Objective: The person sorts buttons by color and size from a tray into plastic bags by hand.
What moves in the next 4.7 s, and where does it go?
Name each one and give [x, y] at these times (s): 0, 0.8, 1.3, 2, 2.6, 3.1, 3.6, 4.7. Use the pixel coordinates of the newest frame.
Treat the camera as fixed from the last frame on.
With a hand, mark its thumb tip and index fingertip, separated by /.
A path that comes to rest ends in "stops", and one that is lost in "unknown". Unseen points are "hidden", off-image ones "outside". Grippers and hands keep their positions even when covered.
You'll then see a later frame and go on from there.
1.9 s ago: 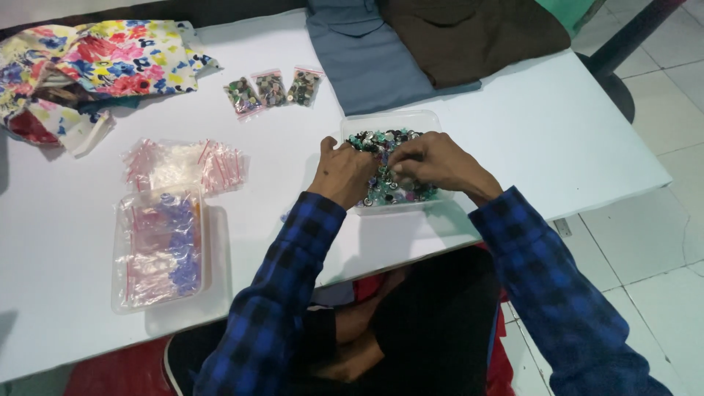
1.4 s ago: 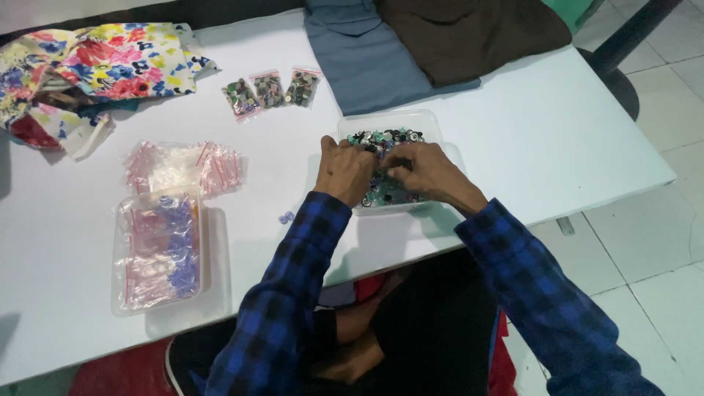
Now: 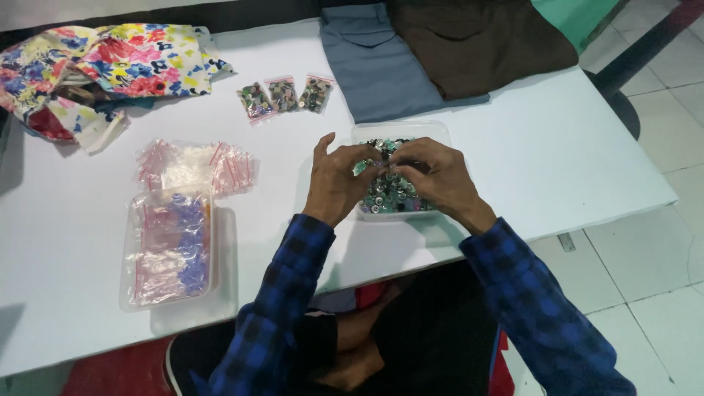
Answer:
purple button: [384, 164] [337, 174] [286, 231] hidden hidden hidden hidden hidden
left hand: [382, 169]/[378, 159] [342, 180]/[335, 173] [286, 235]/[279, 234] [291, 233]/[279, 222] [298, 246]/[277, 223] [282, 249]/[272, 231] [362, 192]/[370, 186] [374, 176]/[377, 181]
right hand: [397, 167]/[390, 157] [346, 181]/[341, 176] [293, 232]/[293, 228] [292, 234]/[292, 210] [302, 239]/[301, 211] [377, 226]/[374, 211] [386, 178]/[379, 179] [404, 182]/[406, 158]

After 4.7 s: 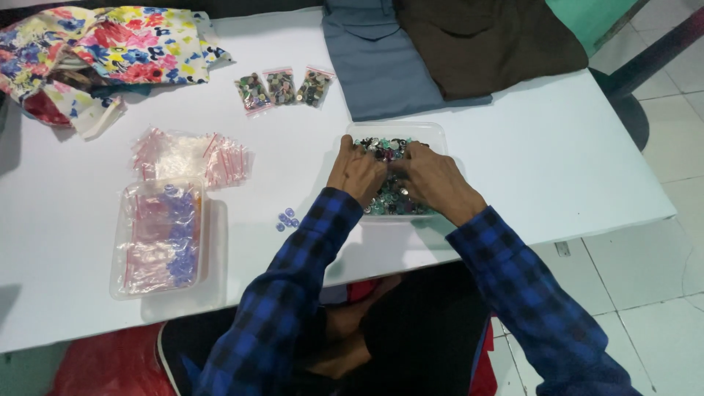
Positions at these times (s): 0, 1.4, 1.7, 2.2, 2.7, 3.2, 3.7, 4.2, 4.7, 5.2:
purple button: hidden hidden [392, 158] [377, 168] [269, 265] [277, 237] hidden hidden hidden hidden
left hand: [369, 174]/[371, 178] [370, 171]/[381, 160] [387, 165]/[392, 152] [375, 171]/[377, 165] [272, 268]/[266, 261] [280, 241]/[275, 235] [280, 240]/[269, 222] [278, 238]/[273, 223] [273, 237]/[266, 220] [273, 239]/[274, 225]
right hand: [398, 182]/[401, 158] [394, 168]/[396, 155] [396, 160]/[388, 156] [385, 171]/[371, 157] [294, 260]/[290, 256] [281, 241]/[285, 222] [288, 238]/[287, 211] stops

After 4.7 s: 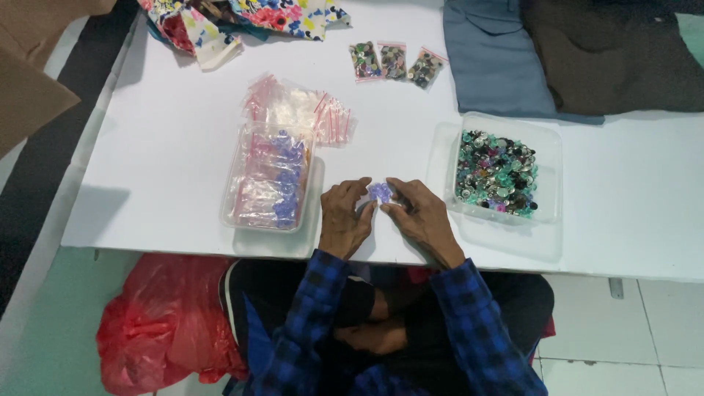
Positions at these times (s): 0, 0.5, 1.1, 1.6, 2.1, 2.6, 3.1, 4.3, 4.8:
left hand: [373, 202]/[371, 183] [373, 203]/[377, 190] [378, 209]/[377, 188] [479, 196]/[485, 191] [479, 185]/[486, 176] [476, 174]/[491, 171] [479, 161]/[489, 159] [481, 171]/[479, 163] [511, 161]/[509, 157]
right hand: [384, 205]/[389, 181] [384, 204]/[388, 181] [390, 207]/[398, 180] [532, 185]/[529, 177] [508, 187]/[509, 171] [533, 154]/[526, 153] [510, 169]/[502, 167] [496, 165]/[493, 164] [516, 156]/[510, 153]

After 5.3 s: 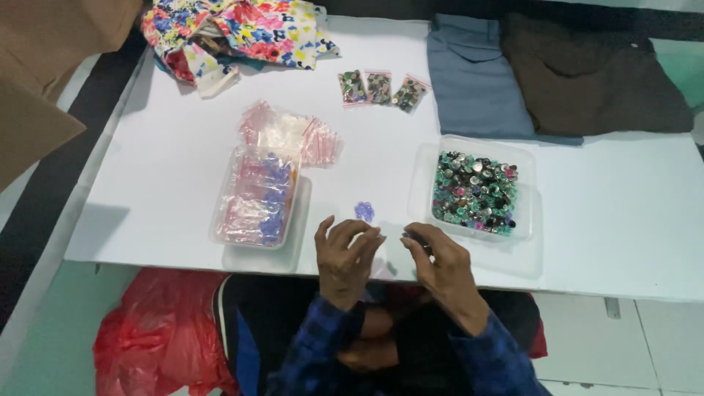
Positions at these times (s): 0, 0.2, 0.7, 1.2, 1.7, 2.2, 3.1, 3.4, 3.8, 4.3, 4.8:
small clear zip bag: hidden hidden hidden hidden hidden hidden [352, 179] [362, 194] [370, 215] [351, 228] [362, 230]
left hand: [383, 235]/[379, 229] [356, 232]/[355, 227] [360, 228]/[355, 218] [364, 224]/[359, 212] [358, 225]/[346, 201] [331, 207]/[326, 189] [352, 212]/[335, 187] [355, 202]/[348, 198] [362, 224]/[349, 218] [373, 240]/[364, 237] [361, 239]/[360, 235]
right hand: [406, 239]/[406, 224] [373, 232]/[372, 226] [367, 226]/[375, 201] [367, 229]/[368, 204] [368, 231]/[377, 198] [293, 132]/[296, 116] [357, 157]/[355, 150] [376, 201]/[379, 188] [381, 225]/[380, 219] [371, 245]/[370, 249] [383, 254]/[367, 243]

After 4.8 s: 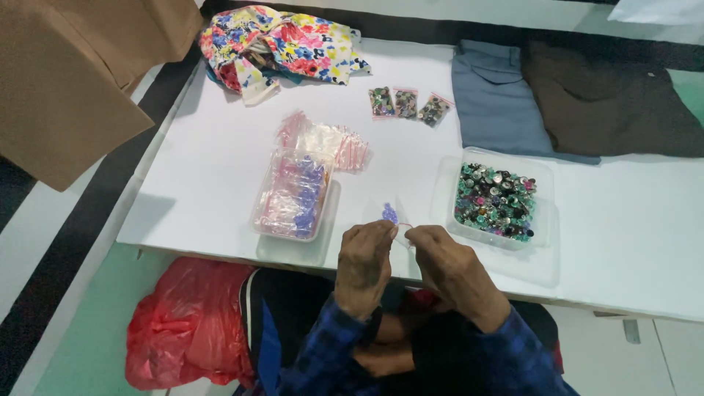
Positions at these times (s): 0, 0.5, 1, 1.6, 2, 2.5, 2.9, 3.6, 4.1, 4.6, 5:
small clear zip bag: [399, 225] [410, 229] [408, 264] [359, 222] [365, 220] [365, 217] [367, 210] [373, 213] [369, 220] [370, 212] [358, 209]
purple button: hidden hidden hidden hidden hidden [403, 212] [396, 201] [382, 200] [380, 207] [364, 232] [354, 226]
left hand: [397, 235]/[397, 231] [410, 251]/[417, 235] [388, 277]/[395, 269] [351, 223]/[350, 222] [353, 221]/[356, 218] [354, 212]/[359, 202] [357, 209]/[362, 200] [374, 206]/[375, 203] [370, 206]/[372, 206] [364, 199]/[368, 199] [351, 201]/[352, 199]
right hand: [418, 248]/[405, 236] [437, 263]/[422, 252] [428, 276]/[425, 277] [401, 222]/[381, 199] [399, 220]/[391, 217] [408, 217]/[403, 212] [398, 203]/[392, 197] [391, 205]/[385, 195] [382, 216]/[380, 204] [384, 207]/[381, 187] [410, 228]/[391, 216]

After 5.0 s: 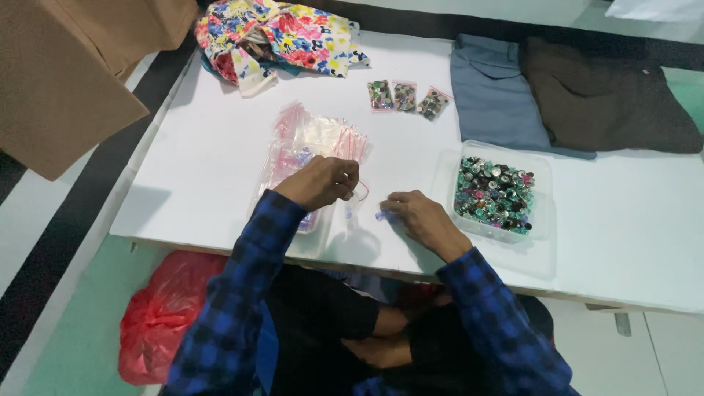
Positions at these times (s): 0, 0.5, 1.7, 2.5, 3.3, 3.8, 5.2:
purple button: hidden [394, 208] [393, 210] [375, 183] [373, 189] [370, 194] hidden
left hand: [348, 192]/[349, 190] [354, 193]/[354, 188] [356, 194]/[357, 189] [362, 194]/[362, 190] [367, 193]/[367, 190] [368, 194]/[368, 191] [352, 186]/[353, 184]
right hand: [407, 220]/[388, 208] [400, 212]/[391, 202] [395, 213]/[392, 208] [376, 186]/[376, 176] [385, 196]/[376, 191] [379, 196]/[375, 192] [388, 205]/[388, 195]

